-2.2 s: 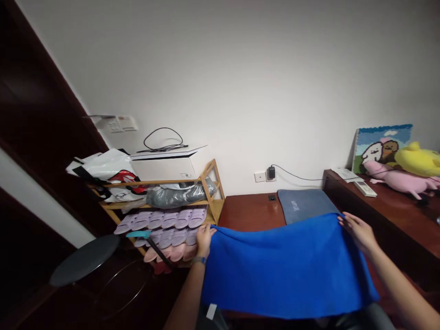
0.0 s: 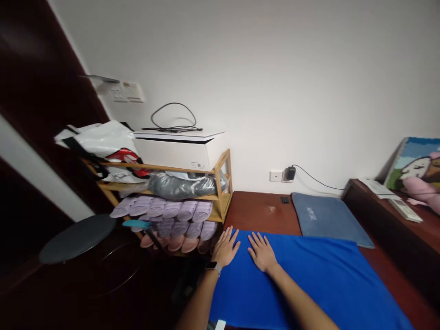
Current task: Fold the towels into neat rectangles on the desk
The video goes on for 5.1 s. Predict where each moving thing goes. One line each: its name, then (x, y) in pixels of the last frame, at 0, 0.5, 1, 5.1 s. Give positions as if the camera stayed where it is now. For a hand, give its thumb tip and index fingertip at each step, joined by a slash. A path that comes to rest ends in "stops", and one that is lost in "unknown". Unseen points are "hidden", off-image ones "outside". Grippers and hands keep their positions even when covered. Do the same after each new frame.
blue towel: (302, 282) (302, 282) (302, 282) (254, 280)
left hand: (237, 243)/(237, 230) (236, 240)/(235, 229) (234, 241)/(235, 229) (214, 315)/(215, 322)
right hand: (248, 249)/(247, 236) (342, 255)/(339, 244) (351, 260)/(346, 247) (235, 233)/(229, 232)

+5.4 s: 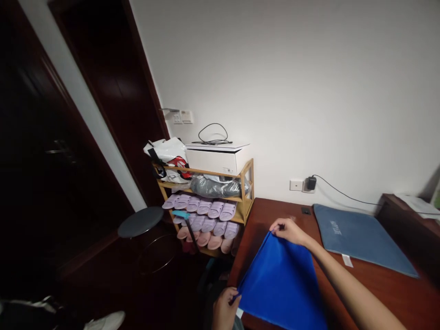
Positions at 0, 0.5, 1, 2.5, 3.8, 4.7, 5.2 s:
blue towel: (280, 284) (286, 290) (285, 271) (294, 264) (301, 279) stops
left hand: (240, 291)/(238, 295) (239, 292)/(235, 296) (238, 253)/(236, 251) (276, 224)/(277, 223) (297, 263)/(296, 249) (312, 254)/(311, 244) (276, 245)/(272, 233)
right hand: (274, 233)/(270, 231) (289, 244)/(284, 242) (318, 231)/(310, 229) (319, 233)/(314, 230) (312, 270)/(317, 258) (318, 254)/(320, 244) (319, 255)/(322, 243)

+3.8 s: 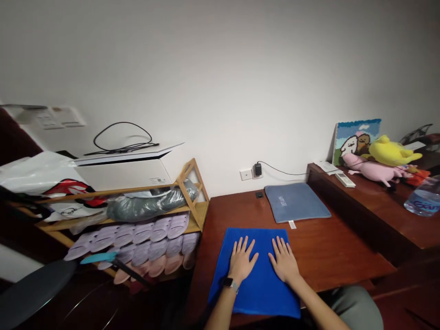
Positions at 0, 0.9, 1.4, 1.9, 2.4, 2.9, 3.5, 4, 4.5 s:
left hand: (256, 253)/(254, 239) (267, 238)/(266, 228) (236, 243)/(231, 232) (270, 236)/(268, 226) (233, 238)/(229, 228) (273, 239)/(270, 229) (232, 243)/(229, 234) (271, 243)/(269, 232) (232, 254)/(226, 243)
right hand: (269, 252)/(272, 238) (272, 235)/(273, 224) (273, 235)/(275, 223) (274, 235)/(275, 224) (274, 235)/(276, 224) (275, 235)/(275, 225) (274, 236)/(277, 225) (277, 243)/(278, 231) (277, 243)/(279, 231)

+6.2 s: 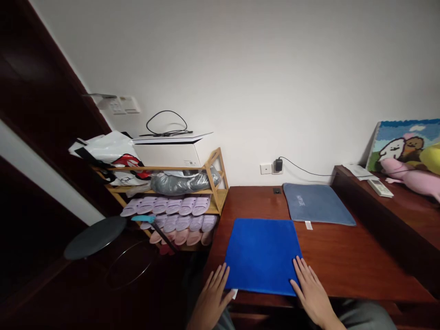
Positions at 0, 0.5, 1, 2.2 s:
blue towel: (263, 255) (281, 263) (320, 280) (316, 198)

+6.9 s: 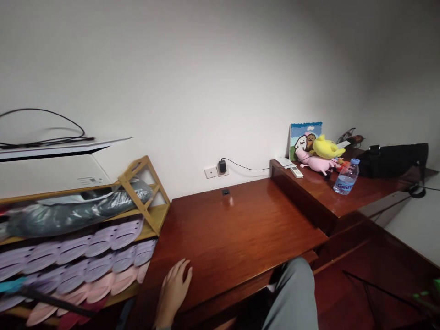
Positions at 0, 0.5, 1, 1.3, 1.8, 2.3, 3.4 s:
blue towel: hidden hidden (236, 222) (205, 205) (202, 201) (202, 202) (198, 239)
bunch of blue towels: hidden hidden (218, 207) (188, 209) (191, 206) stops
left hand: (188, 269)/(189, 262) (181, 268)/(185, 260) (176, 264)/(179, 254) (175, 267)/(178, 255) (178, 273)/(181, 259) (175, 270)/(177, 257) (178, 249)/(188, 246)

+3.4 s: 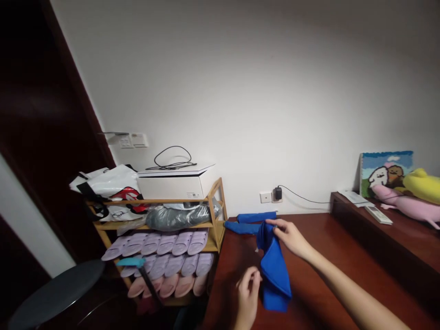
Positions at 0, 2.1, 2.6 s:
blue towel: (274, 266) (298, 287) (314, 290)
left hand: (254, 270)/(259, 270) (223, 322)/(226, 315) (210, 270)/(207, 261)
right hand: (272, 227)/(264, 220) outside/(376, 328) unknown

